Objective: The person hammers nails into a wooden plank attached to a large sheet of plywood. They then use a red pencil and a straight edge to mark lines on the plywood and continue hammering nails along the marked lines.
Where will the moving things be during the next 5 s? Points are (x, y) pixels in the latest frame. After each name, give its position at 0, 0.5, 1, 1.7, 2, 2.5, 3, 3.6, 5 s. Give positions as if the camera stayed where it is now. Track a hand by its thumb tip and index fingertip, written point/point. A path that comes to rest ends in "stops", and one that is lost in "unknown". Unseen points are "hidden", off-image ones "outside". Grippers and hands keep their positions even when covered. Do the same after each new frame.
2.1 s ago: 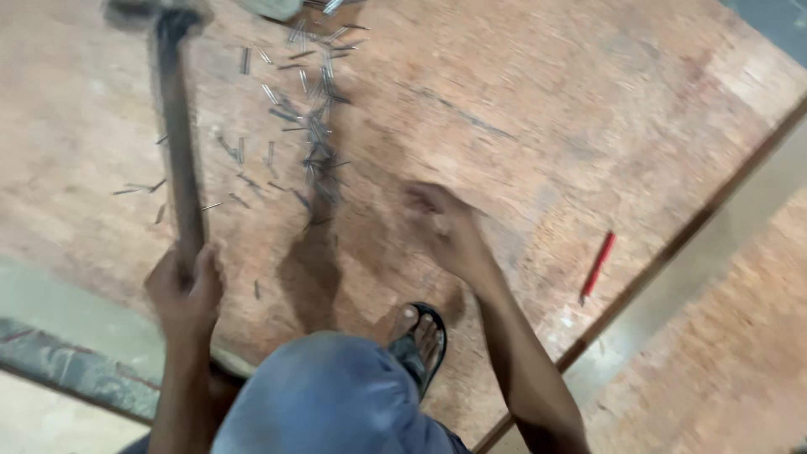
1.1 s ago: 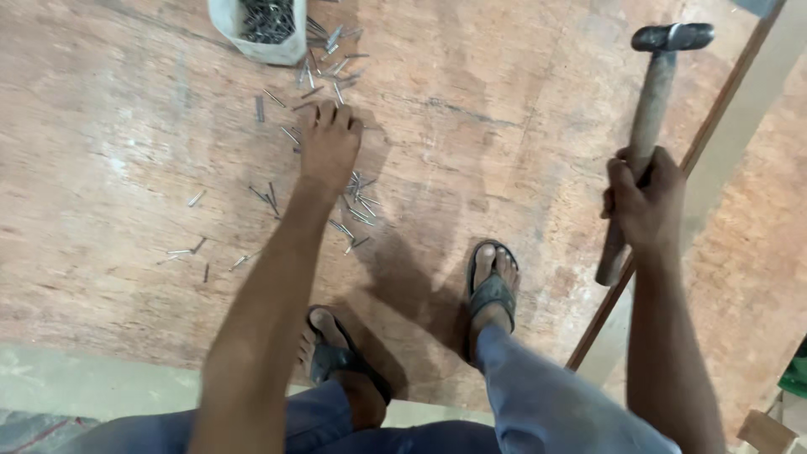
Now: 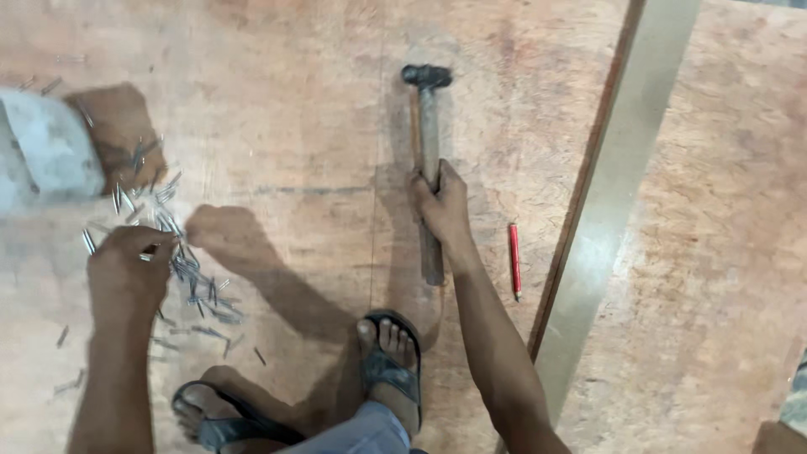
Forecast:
ball-peen hammer with wooden handle: (430, 170) (421, 158) (431, 108) (432, 103) (432, 103) (430, 103) (456, 78) (452, 98) (455, 44)
small steel nail: hidden hidden (361, 21) outside (385, 2) (385, 5) (386, 1) outside outside
left hand: (177, 243)/(173, 237) (178, 186)/(180, 186) (359, 30)/(358, 15) (379, 5)/outside (380, 9)/(380, 1) (381, 13)/(382, 5) (382, 8)/outside (380, 1)/outside (378, 4)/outside
right hand: (417, 176)/(416, 177) (408, 164)/(409, 167) (415, 96)/(411, 104) (416, 92)/(409, 98) (416, 93)/(409, 99) (415, 94)/(408, 101) (450, 114)/(467, 80) (435, 122)/(445, 118) (443, 88)/(463, 76)

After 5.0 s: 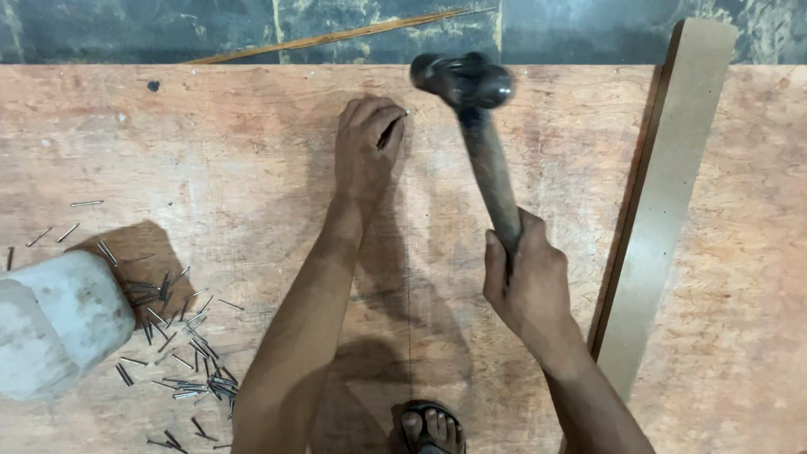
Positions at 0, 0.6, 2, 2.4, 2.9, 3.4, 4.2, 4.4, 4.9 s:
ball-peen hammer with wooden handle: (494, 183) (470, 173) (465, 210) (462, 205) (480, 183) (514, 197) (454, 190) (477, 183) (481, 185)
left hand: (401, 125)/(400, 115) (400, 125)/(399, 117) (401, 259)/(401, 223) (402, 262)/(402, 226) (401, 259)/(402, 223) (400, 267)/(400, 232) (401, 257)/(402, 220) stops
right hand: (486, 230)/(504, 214) (481, 223)/(499, 211) (472, 240)/(487, 230) (467, 240)/(485, 230) (476, 239)/(493, 227) (474, 242)/(492, 228) (467, 232)/(487, 215) (472, 232)/(488, 217) (465, 235)/(482, 222)

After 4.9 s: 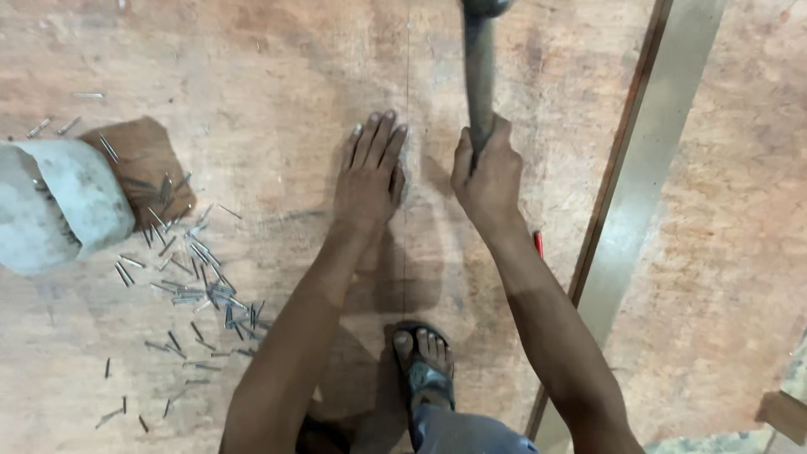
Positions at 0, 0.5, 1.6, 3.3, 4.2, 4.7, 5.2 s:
ball-peen hammer with wooden handle: (479, 88) (447, 97) (443, 194) (455, 326) outside outside outside
small steel nail: hidden hidden (164, 157) (383, 448) outside stops
left hand: (397, 171)/(401, 131) (395, 166)/(398, 126) (166, 163)/(146, 152) (380, 445)/(376, 435) outside stops
right hand: (462, 140)/(479, 129) (454, 135)/(472, 129) (429, 218)/(430, 220) (452, 332)/(473, 326) outside outside outside

